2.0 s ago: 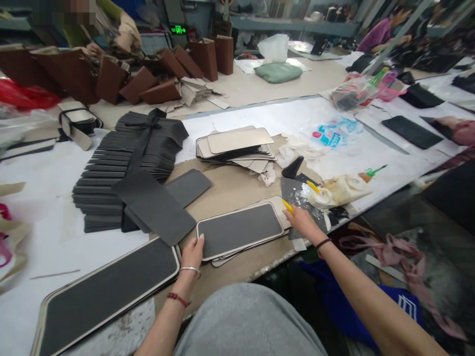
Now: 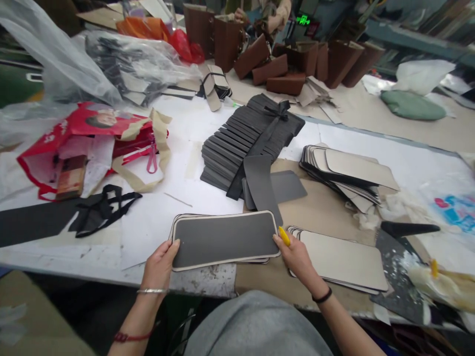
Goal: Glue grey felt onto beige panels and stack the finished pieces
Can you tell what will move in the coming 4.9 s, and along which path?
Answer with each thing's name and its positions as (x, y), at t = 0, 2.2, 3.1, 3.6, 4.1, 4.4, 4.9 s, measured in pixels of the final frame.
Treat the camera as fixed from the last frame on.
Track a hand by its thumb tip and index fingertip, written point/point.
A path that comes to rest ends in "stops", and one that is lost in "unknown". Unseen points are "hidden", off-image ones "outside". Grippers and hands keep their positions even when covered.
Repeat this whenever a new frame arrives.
yellow-handled glue brush: (285, 238) outside outside (406, 277) (395, 267) (434, 283) (349, 278)
beige panel faced with grey felt: (225, 240) hidden hidden (310, 267) stops
right hand: (275, 236)/(277, 245) outside/(474, 297) outside (414, 276)/(397, 272) (395, 261)/(383, 260) (432, 277)/(419, 275) (352, 275)/(344, 272)

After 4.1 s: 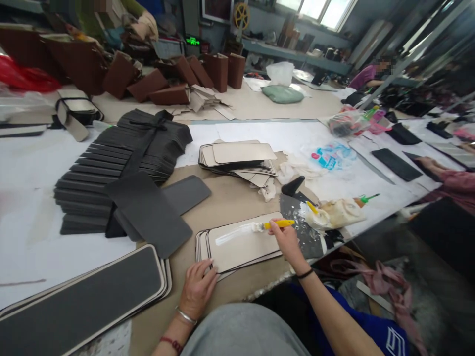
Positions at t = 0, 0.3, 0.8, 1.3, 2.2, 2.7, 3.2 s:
yellow-handled glue brush: (275, 225) (302, 222) (231, 261) (258, 239) (241, 259) (299, 244) (244, 240)
right hand: (270, 221)/(270, 223) (298, 219)/(296, 220) (231, 257)/(228, 257) (258, 237)/(256, 238) (244, 255)/(242, 255) (293, 241)/(292, 242) (242, 236)/(239, 238)

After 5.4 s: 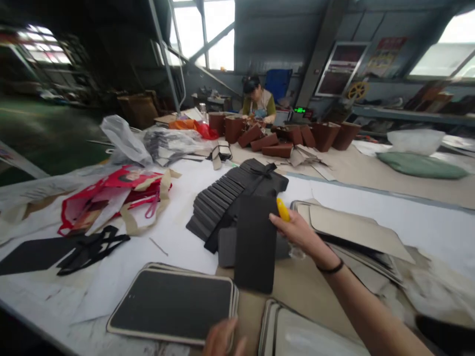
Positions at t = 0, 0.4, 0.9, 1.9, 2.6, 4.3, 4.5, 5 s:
yellow-handled glue brush: (284, 213) (461, 354) outside outside outside outside outside outside
beige rounded panel: (319, 338) (319, 338) (319, 338) (319, 338) (319, 338) outside outside outside
grey felt sheet: (256, 242) (336, 311) outside outside outside outside outside outside
right hand: (270, 218)/(278, 224) (421, 332)/outside unknown

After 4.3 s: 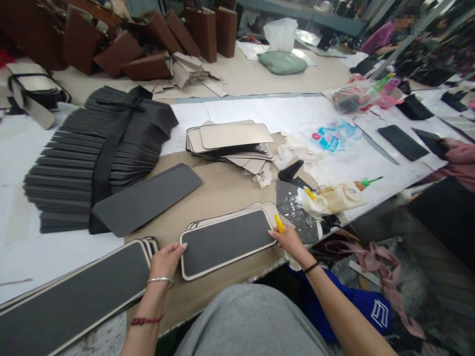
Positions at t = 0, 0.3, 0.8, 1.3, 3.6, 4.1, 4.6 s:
yellow-handled glue brush: (281, 227) (280, 227) (279, 227) (280, 228) (268, 227) (317, 241) (286, 238)
beige rounded panel: (228, 242) (229, 241) (229, 243) (229, 243) hidden (266, 216) (239, 241)
grey felt sheet: (228, 242) (228, 242) (228, 243) (231, 242) hidden (235, 210) (236, 240)
right hand: (270, 231)/(274, 235) (270, 232)/(275, 235) (270, 232)/(275, 235) (270, 232)/(275, 235) (261, 219)/(252, 215) (305, 227)/(296, 233) (276, 235)/(279, 243)

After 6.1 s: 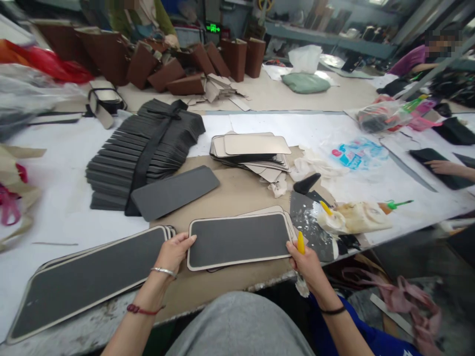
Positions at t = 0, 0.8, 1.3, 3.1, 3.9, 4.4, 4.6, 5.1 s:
yellow-handled glue brush: (301, 252) (182, 249) (229, 237) (342, 211) (380, 228) (364, 236) (345, 236) (248, 224)
beige rounded panel: (240, 240) (73, 291) (97, 276) stops
grey felt sheet: (240, 240) (73, 291) (97, 276) stops
left hand: (200, 237)/(198, 238) outside/(5, 306) (110, 280)/(106, 283) unknown
right hand: (287, 243)/(295, 254) (163, 256)/(178, 261) (214, 231)/(216, 243) (348, 220)/(344, 221) (376, 223)/(367, 231) (359, 239)/(354, 239) (337, 230)/(334, 230) (248, 219)/(249, 222)

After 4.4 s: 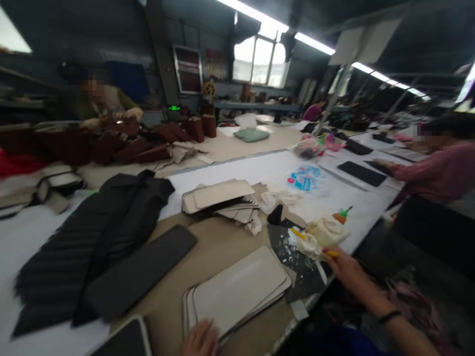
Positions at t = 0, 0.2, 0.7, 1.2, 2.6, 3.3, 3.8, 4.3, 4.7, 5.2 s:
yellow-handled glue brush: (327, 253) (313, 259) (228, 281) (285, 255) (218, 297) (242, 306) (274, 296) (233, 318) (272, 264) (280, 257)
right hand: (324, 258)/(322, 258) (304, 256)/(305, 256) (226, 275)/(230, 277) (279, 254)/(281, 255) (215, 294)/(216, 296) (241, 303)/(241, 302) (269, 296)/(268, 294) (224, 320)/(225, 320) (265, 263)/(268, 263) (271, 256)/(275, 257)

